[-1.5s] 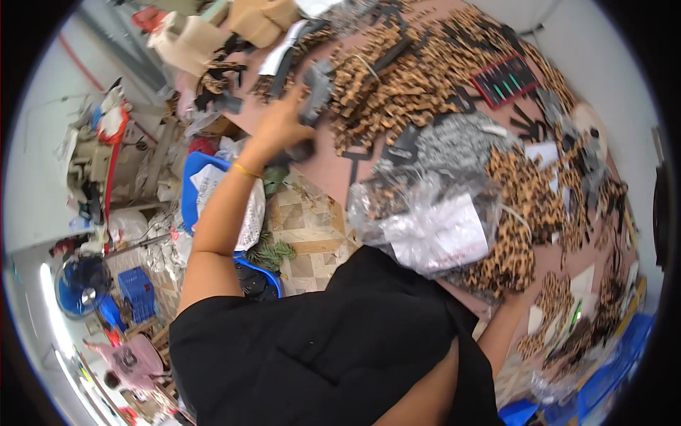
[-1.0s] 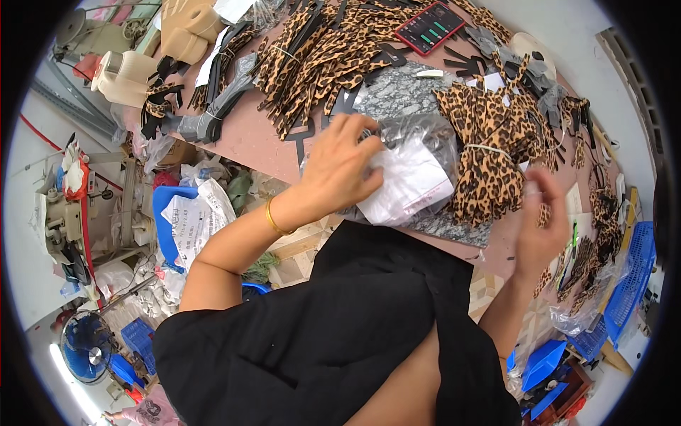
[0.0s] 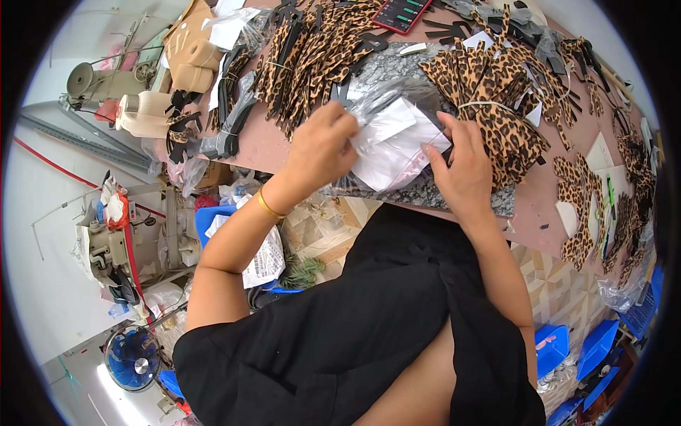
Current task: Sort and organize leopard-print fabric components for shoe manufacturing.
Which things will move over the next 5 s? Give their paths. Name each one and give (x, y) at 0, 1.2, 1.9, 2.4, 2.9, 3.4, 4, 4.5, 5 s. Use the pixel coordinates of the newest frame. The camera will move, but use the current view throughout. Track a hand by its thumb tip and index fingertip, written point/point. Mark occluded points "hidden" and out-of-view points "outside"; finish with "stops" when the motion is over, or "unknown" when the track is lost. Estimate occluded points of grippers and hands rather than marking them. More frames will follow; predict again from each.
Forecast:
clear plastic bag with white paper label: (394, 136) (354, 146) (323, 92) (255, 12) outside stops
tied bundle of wide leopard-print pieces: (487, 109) (487, 109) (489, 107) (492, 115) (474, 115) (456, 119) (436, 96) (442, 94) (390, 69)
tied bundle of narrow leopard-print strips: (296, 69) (296, 69) (296, 69) (296, 69) (296, 69) (296, 69) (273, 50) (278, 53) (278, 53)
left hand: (346, 143)/(351, 131) (353, 114)/(345, 115) (260, 62)/(265, 63) outside (460, 109)/(454, 102) (376, 129)/(364, 96) (313, 73)/(308, 51) (435, 109)/(444, 51) (387, 83)/(376, 40)
right hand: (425, 151)/(439, 121) (401, 130)/(415, 120) (480, 131)/(536, 96) (490, 143)/(531, 104) (491, 155)/(525, 105) (503, 163)/(529, 135) (464, 137)/(491, 90) (479, 146)/(504, 117) (421, 113)/(429, 94)

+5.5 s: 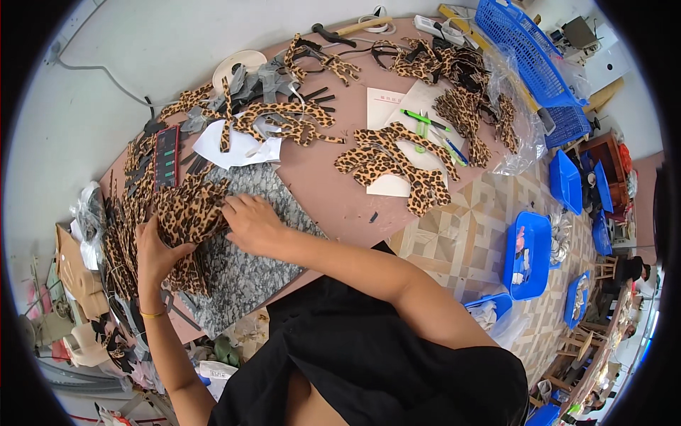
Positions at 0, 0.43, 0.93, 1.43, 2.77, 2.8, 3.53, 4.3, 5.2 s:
tied bundle of wide leopard-print pieces: (191, 222) (197, 228) (188, 242) (185, 239) (169, 221) (165, 224) (167, 232) stops
loose bunch of leopard-print pieces: hidden hidden hidden hidden (240, 219) (245, 230) (263, 232) (264, 234) (249, 242)
left hand: (190, 250)/(160, 216) (206, 246)/(179, 228) (197, 271)/(180, 235) (196, 273)/(170, 241) (182, 242)/(140, 218) (176, 242)/(133, 218) (277, 264)/(267, 241) (269, 282)/(264, 265) (264, 312)/(259, 309)
right hand: (233, 237)/(227, 209) (205, 246)/(191, 189) (207, 259)/(208, 237) (201, 253)/(219, 237) (258, 208)/(261, 190) (257, 218)/(261, 200) (337, 197)/(330, 193) (337, 205)/(330, 200) (281, 273)/(274, 259)

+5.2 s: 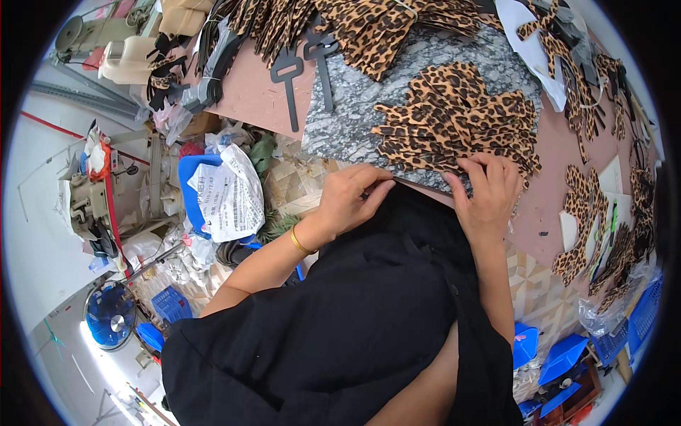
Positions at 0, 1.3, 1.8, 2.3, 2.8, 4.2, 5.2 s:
loose bunch of leopard-print pieces: (460, 119) (472, 124) (477, 123) (476, 122) (479, 115) (479, 115) (481, 123)
stack of black-backed fabric pieces: (420, 189) (439, 193) (435, 180) (437, 180) (445, 190) stops
left hand: (388, 184)/(388, 177) (430, 124)/(444, 110) (436, 124)/(446, 107) (421, 140)/(425, 131) (433, 166)/(437, 156) (430, 160)/(435, 152) (434, 121)/(453, 107)
right hand: (451, 177)/(465, 162) (471, 188)/(472, 186) (454, 192)/(455, 180) (458, 202)/(459, 189) (465, 193)/(469, 190) (460, 190)/(464, 188) (456, 202)/(457, 185)

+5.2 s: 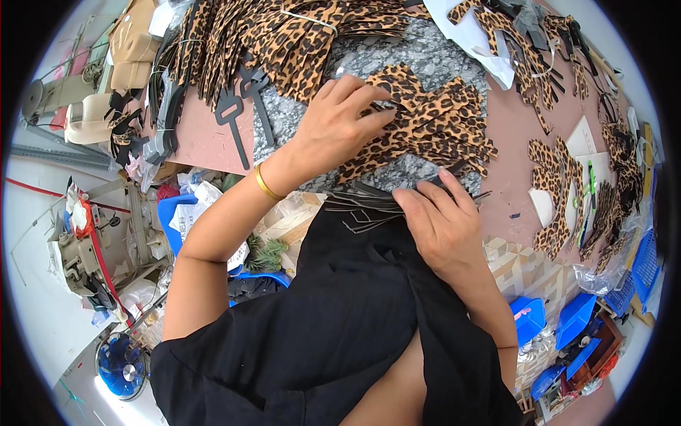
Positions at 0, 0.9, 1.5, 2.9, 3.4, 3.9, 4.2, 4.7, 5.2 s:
left hand: (375, 131)/(390, 114) (379, 142)/(393, 133) (373, 134)/(385, 123) (374, 171)/(381, 161) (376, 154)/(383, 145) (373, 146)/(380, 132) (390, 160)/(399, 148) (397, 115)/(409, 102) (397, 113)/(400, 105)
right hand: (408, 209)/(404, 193) (411, 188)/(415, 184) (415, 196)/(409, 161) (409, 198)/(412, 186) (405, 201)/(406, 187) (406, 210)/(402, 194) (409, 209)/(408, 193) (407, 208)/(407, 188) (404, 208)/(405, 188)

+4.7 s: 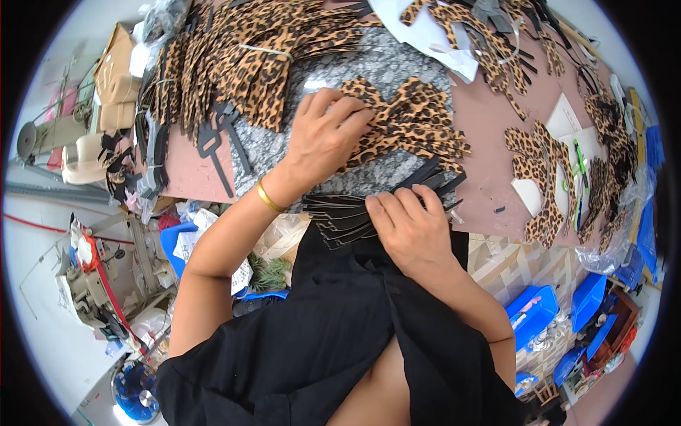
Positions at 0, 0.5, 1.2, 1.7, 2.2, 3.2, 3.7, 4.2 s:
stack of black-backed fabric pieces: (367, 213) (368, 209) (374, 235) (387, 210) (389, 196) (394, 222) (392, 210) (390, 224)
left hand: (361, 127)/(369, 114) (361, 126)/(362, 118) (364, 209)/(369, 197) (379, 139)/(385, 118) (374, 143)/(380, 135) (381, 197)/(386, 191) (382, 146)/(387, 132) (378, 184)/(384, 174)
right hand: (382, 218)/(378, 198) (379, 218)/(377, 198) (392, 229)/(391, 212) (409, 223)/(401, 185) (408, 191)/(408, 184) (405, 206)/(405, 200) (405, 208)/(397, 179) (404, 215)/(405, 207)

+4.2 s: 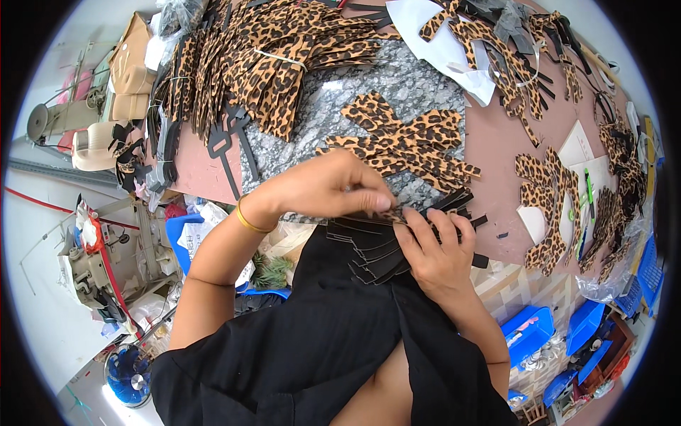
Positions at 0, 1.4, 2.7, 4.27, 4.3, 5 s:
loose bunch of leopard-print pieces: (404, 144) (404, 144) (410, 145) (396, 159) stops
stack of black-backed fabric pieces: (392, 243) (391, 220) (395, 247) (393, 263) (393, 262) (378, 264)
left hand: (384, 204)/(390, 194) (377, 141)/(380, 135) (371, 168)/(365, 144) (400, 161)/(405, 138) (397, 162)/(404, 137) (358, 107)/(368, 99)
right hand: (407, 235)/(408, 227) (408, 226)/(410, 213) (420, 248)/(420, 243) (416, 252)/(416, 239) (415, 254)/(415, 241) (403, 265)/(398, 249)

